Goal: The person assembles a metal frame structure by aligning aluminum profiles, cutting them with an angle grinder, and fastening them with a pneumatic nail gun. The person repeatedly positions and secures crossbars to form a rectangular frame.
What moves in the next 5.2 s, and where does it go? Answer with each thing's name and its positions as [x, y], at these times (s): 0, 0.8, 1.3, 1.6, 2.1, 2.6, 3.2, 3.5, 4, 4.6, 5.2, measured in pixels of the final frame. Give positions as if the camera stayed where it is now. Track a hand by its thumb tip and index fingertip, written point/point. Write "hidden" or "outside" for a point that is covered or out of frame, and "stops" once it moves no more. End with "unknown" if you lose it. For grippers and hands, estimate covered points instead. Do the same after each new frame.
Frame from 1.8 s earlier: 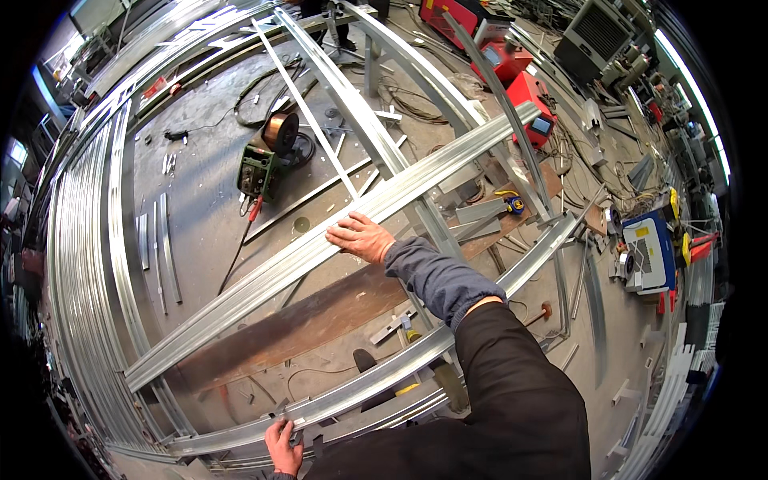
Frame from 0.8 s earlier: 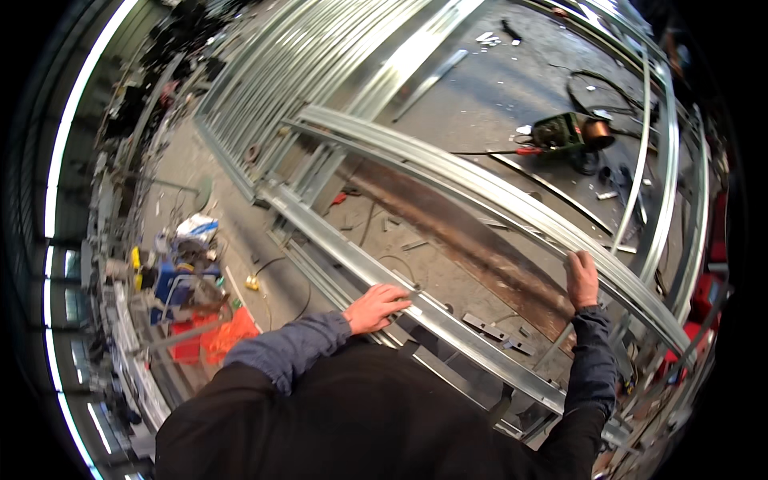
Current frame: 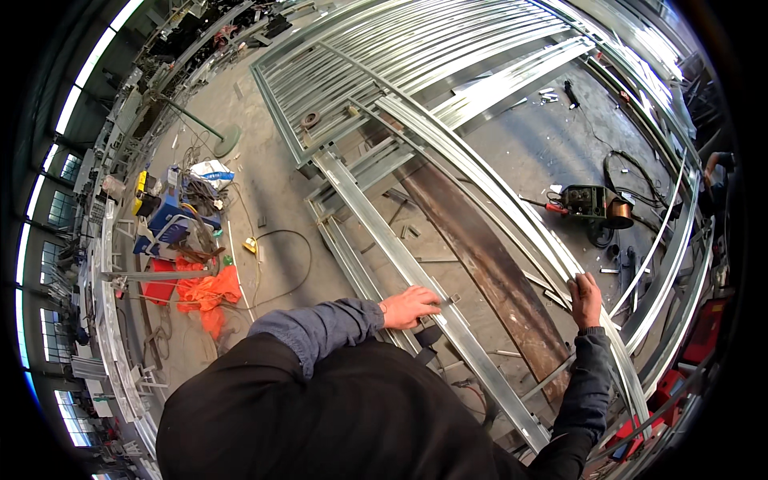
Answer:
long silver metal tube: [528, 240] [412, 246] [449, 334] [442, 328] [461, 326] [461, 331] [477, 360] [476, 358] [474, 356] [475, 356] [485, 372]
left hand: [416, 316]/[439, 310] [416, 318]/[444, 308] [404, 318]/[430, 304] [381, 312]/[396, 295] [428, 292]/[432, 277] [424, 298]/[427, 284] [410, 282]/[416, 274] [409, 285]/[413, 277] [408, 284]/[415, 278] [403, 287]/[417, 277] [473, 385]/[496, 378]
right hand: [571, 283]/[576, 282] [458, 300]/[476, 304] [515, 417]/[523, 419] [521, 425]/[529, 430] [539, 429]/[545, 431] [523, 422]/[533, 422] [508, 407]/[518, 408] [504, 408]/[516, 407] [507, 408]/[512, 411] [501, 414]/[513, 407] [504, 408]/[514, 405]

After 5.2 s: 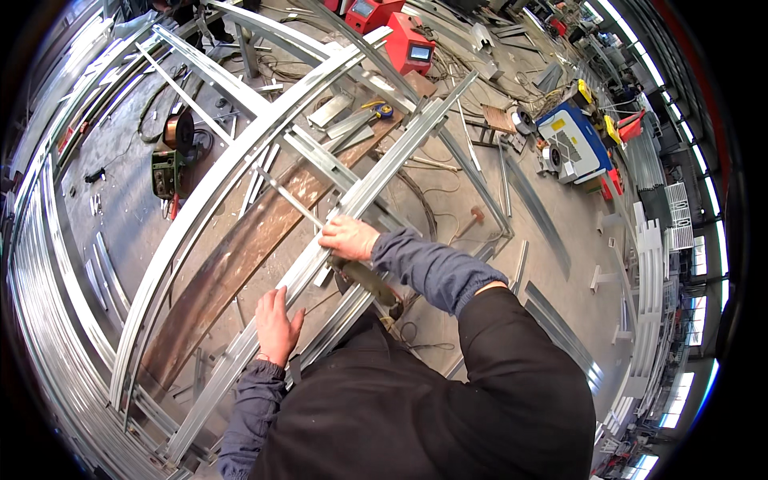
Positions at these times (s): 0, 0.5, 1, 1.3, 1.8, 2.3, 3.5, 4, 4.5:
long silver metal tube: [286, 300] [335, 237] [331, 247] [329, 249] [330, 249] [329, 253] [333, 254] stops
right hand: [334, 253]/[326, 244] [433, 121]/[427, 118] [432, 122]/[430, 121] [430, 125]/[434, 121] [422, 135]/[436, 123] [427, 137]/[439, 127] [426, 137]/[439, 131] [425, 141]/[440, 133] [429, 134]/[438, 126]

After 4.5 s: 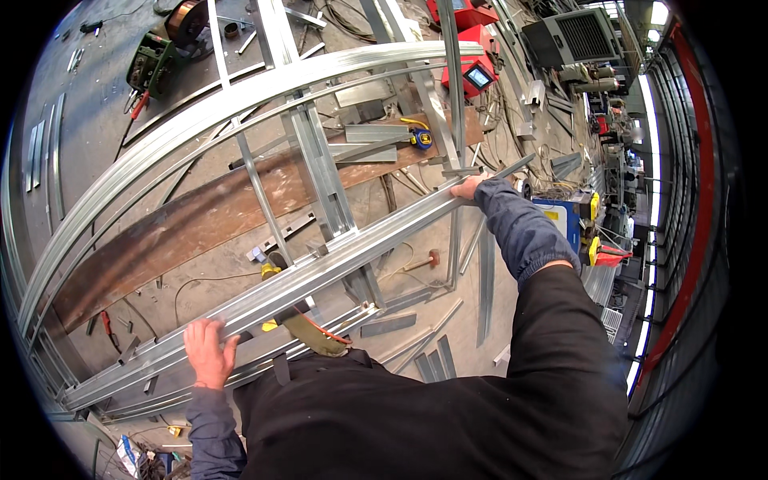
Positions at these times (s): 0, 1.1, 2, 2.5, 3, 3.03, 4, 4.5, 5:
long silver metal tube: [286, 292] [292, 287] [285, 290] [277, 290] [262, 292] [259, 298] [207, 351] [267, 359] [267, 359]
long silver metal tube: [204, 150] [204, 150] [204, 150] [204, 150] [204, 150] [204, 150] [156, 174] [98, 279] [248, 379]
right hand: [452, 193]/[465, 186] [466, 178]/[483, 173] [459, 176]/[464, 171] [465, 171]/[479, 173] [481, 162]/[490, 167] [481, 159]/[491, 161] [141, 195]/[149, 186] unknown

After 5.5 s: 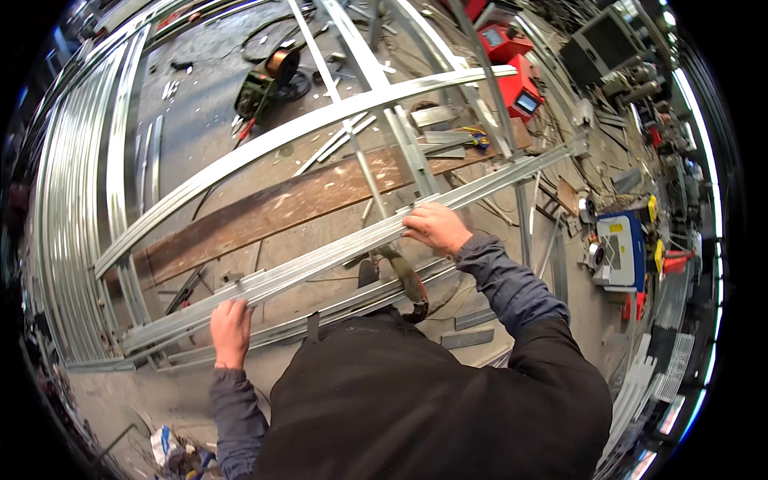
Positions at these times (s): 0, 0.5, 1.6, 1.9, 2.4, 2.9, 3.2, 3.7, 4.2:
long silver metal tube: [342, 246] [291, 270] [292, 268] [305, 263] [286, 271] [249, 280] [216, 295] [225, 292] [228, 289]
long silver metal tube: [344, 252] [308, 268] [309, 269] [320, 268] [302, 272] [270, 278] [238, 291] [243, 290] [244, 288]
left hand: [250, 311]/[246, 305] [274, 286]/[267, 280] [276, 290]/[260, 276] [276, 294]/[260, 276] [280, 291]/[265, 276] [233, 315]/[225, 302] [172, 338]/[158, 323] stops
right hand: [406, 236]/[409, 225] [425, 218]/[423, 209] [404, 220]/[403, 213] [403, 224]/[401, 217] [376, 254]/[361, 234] [337, 263]/[319, 248] [344, 259]/[326, 243] [349, 257]/[331, 240] [346, 259]/[332, 240]

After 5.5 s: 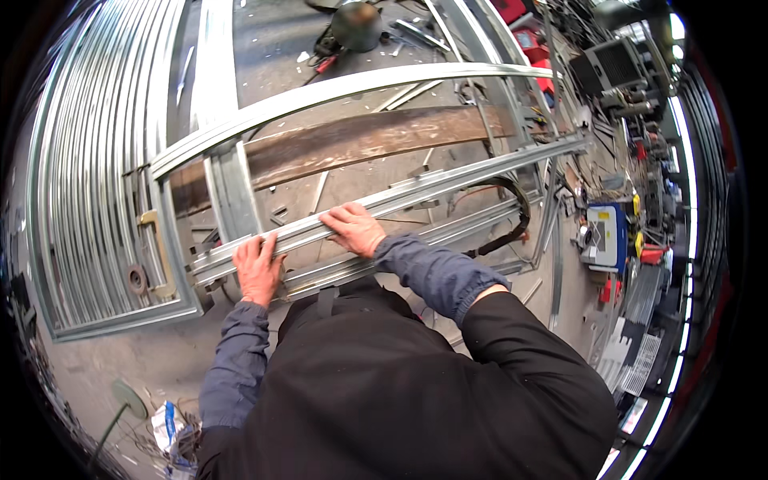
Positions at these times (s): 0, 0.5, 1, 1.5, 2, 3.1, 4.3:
long silver metal tube: [402, 193] [419, 194] [401, 204] [409, 194] [430, 187] [430, 187] [377, 195]
long silver metal tube: [404, 203] [419, 202] [402, 212] [411, 202] [431, 195] [431, 195] [380, 205]
welding gun with yellow grip and hose: hidden hidden [488, 194] [461, 200] [448, 208] [557, 228] [396, 157]
left hand: [283, 257]/[273, 233] [269, 262]/[264, 236] [258, 268]/[255, 242] [296, 258]/[293, 229] [453, 250]/[468, 212] [551, 309]/[553, 308] [312, 244]/[295, 225]
right hand: [333, 239]/[322, 217] [480, 204]/[480, 196] [498, 199]/[500, 191] [509, 218]/[499, 205] [536, 245]/[523, 230] [578, 242]/[553, 235] [412, 223]/[368, 195]

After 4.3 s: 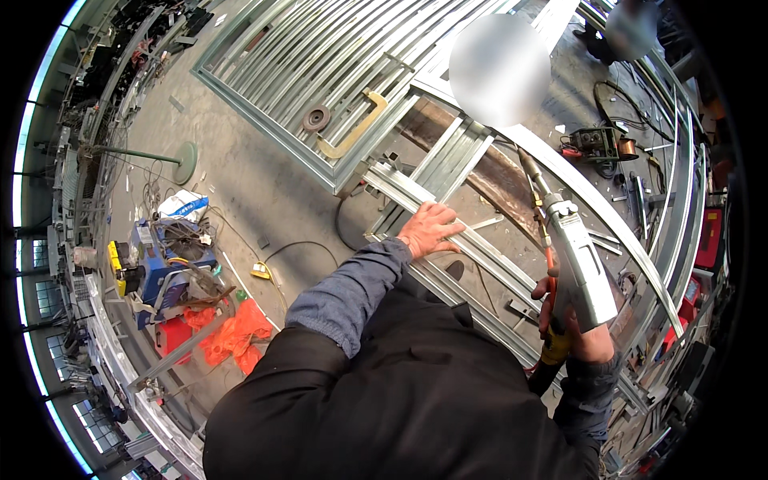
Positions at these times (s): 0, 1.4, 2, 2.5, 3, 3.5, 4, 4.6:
long silver metal tube: [518, 274] [531, 285] [532, 286] [535, 290] stops
long silver metal tube: [512, 282] [527, 292] [526, 293] [529, 297] [530, 300] [528, 301] [529, 299] hidden
welding gun with yellow grip and hose: [578, 266] [402, 237] [393, 236] [392, 236] [391, 234] [394, 237] [399, 240] [446, 200]
left hand: [457, 251]/[462, 226] [447, 250]/[457, 237] [446, 253]/[453, 239] [445, 253]/[455, 239] [448, 252]/[454, 239] [446, 253]/[452, 240] [446, 252]/[452, 239] [444, 248]/[452, 251]
right hand: [560, 313]/[550, 268] [412, 261]/[425, 250] [405, 260]/[418, 250] [404, 261]/[416, 249] [401, 258]/[414, 246] [406, 261]/[419, 250] [411, 267]/[423, 251] [453, 220]/[444, 232]

